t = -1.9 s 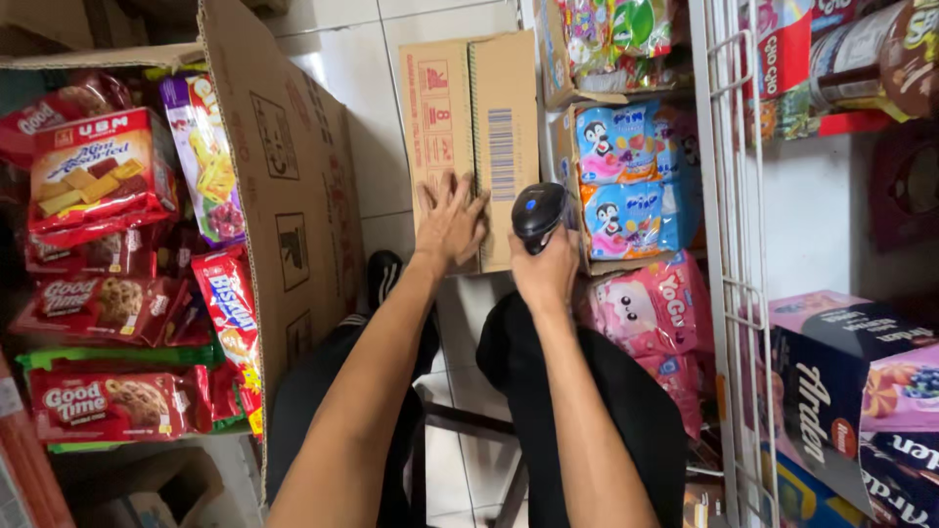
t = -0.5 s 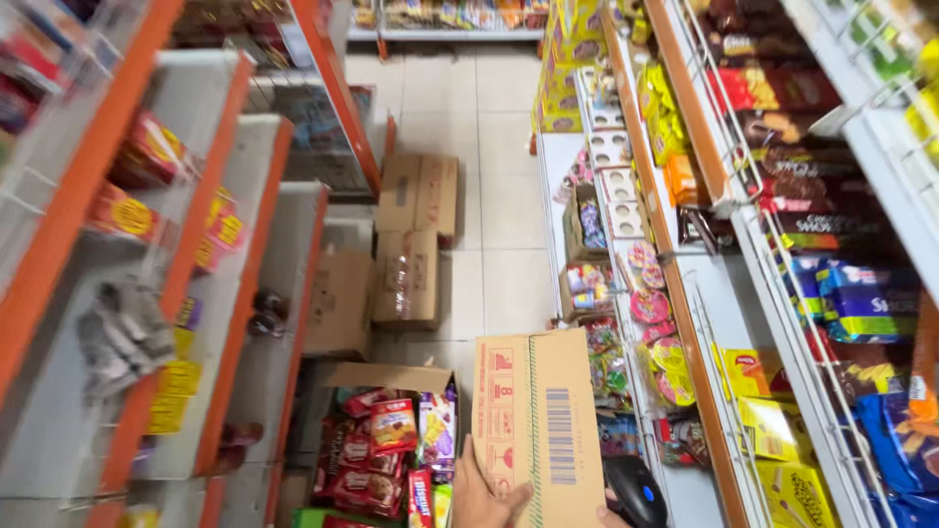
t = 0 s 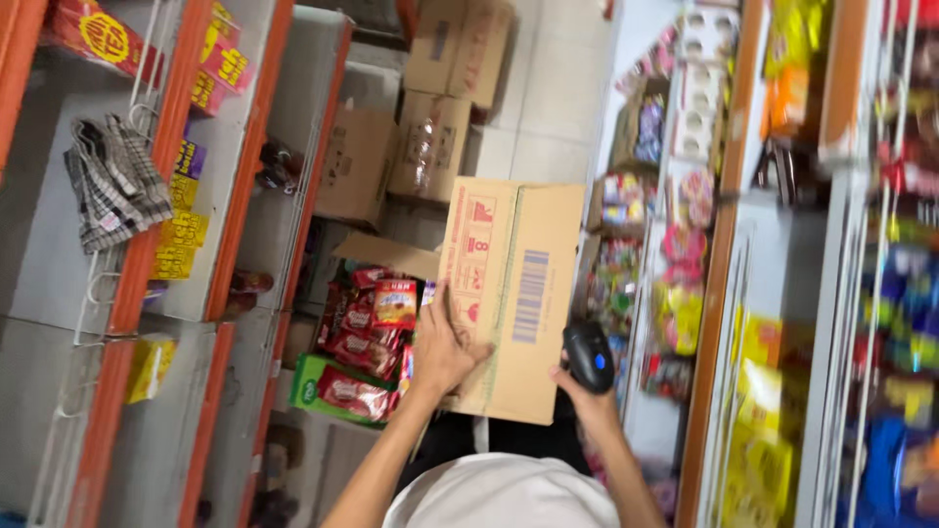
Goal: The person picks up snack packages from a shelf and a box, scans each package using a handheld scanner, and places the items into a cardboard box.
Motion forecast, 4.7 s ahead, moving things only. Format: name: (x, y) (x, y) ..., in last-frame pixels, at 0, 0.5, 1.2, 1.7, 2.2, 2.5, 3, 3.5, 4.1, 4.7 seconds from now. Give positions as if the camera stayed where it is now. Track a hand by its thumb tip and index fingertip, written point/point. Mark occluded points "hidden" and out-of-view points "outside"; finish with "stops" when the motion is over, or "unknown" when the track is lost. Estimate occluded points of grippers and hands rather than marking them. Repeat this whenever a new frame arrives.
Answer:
sealed cardboard box with barcode and red print: (509, 298) (502, 191) (500, 33) (445, 60) (416, 64) stops
black handheld barcode scanner: (588, 356) (596, 215) (574, 69) (497, 83) (490, 65) (470, 83) (456, 195) (435, 247) (400, 243) (393, 258)
left hand: (490, 347)/(436, 277) (516, 230)/(443, 190) (481, 57)/(422, 14) (443, 82)/(412, 57) (454, 93)/(422, 76) (478, 114)/(472, 120) (483, 281)/(478, 276) (507, 374)/(501, 372) (459, 430)/(457, 425) (426, 434)/(426, 432)
right hand: (551, 370)/(560, 349) (573, 233)/(582, 226) (555, 94)/(563, 84) (488, 101)/(489, 101) (488, 81)/(485, 82) (478, 97)/(474, 100) (476, 208)/(471, 211) (459, 260)/(457, 255) (419, 260)/(418, 244) (397, 274)/(395, 259)

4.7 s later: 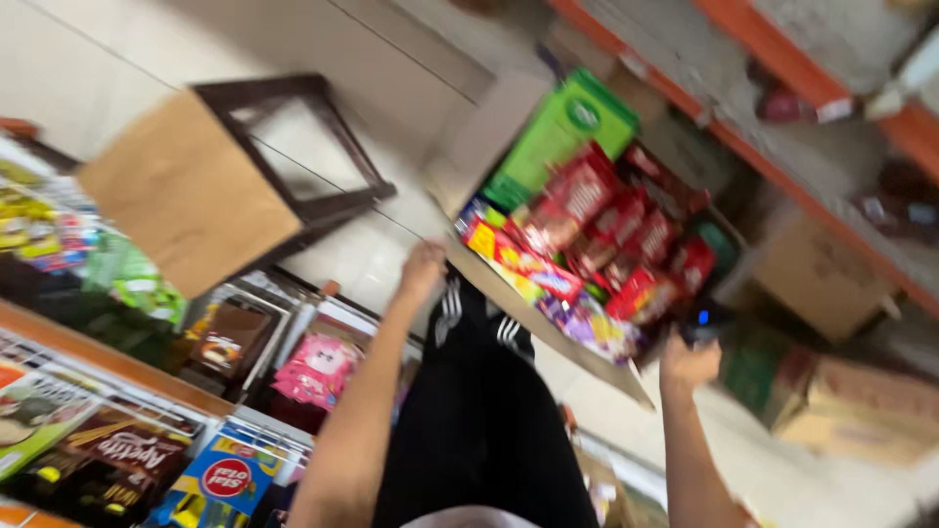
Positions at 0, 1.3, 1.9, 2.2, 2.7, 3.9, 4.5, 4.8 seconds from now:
black handheld barcode scanner: (701, 324) (277, 107) (193, 66) outside outside outside outside outside
wooden stool with dark legs: (217, 183) (304, 187) (268, 184) (203, 133) (47, 12) outside outside outside
left hand: (440, 246)/(440, 243) (181, 212)/(186, 209) (101, 192)/(153, 196) (31, 131)/(67, 150) outside outside outside outside
right hand: (675, 315)/(696, 321) (275, 137)/(277, 139) (189, 98)/(194, 111) outside/(80, 18) outside outside outside outside

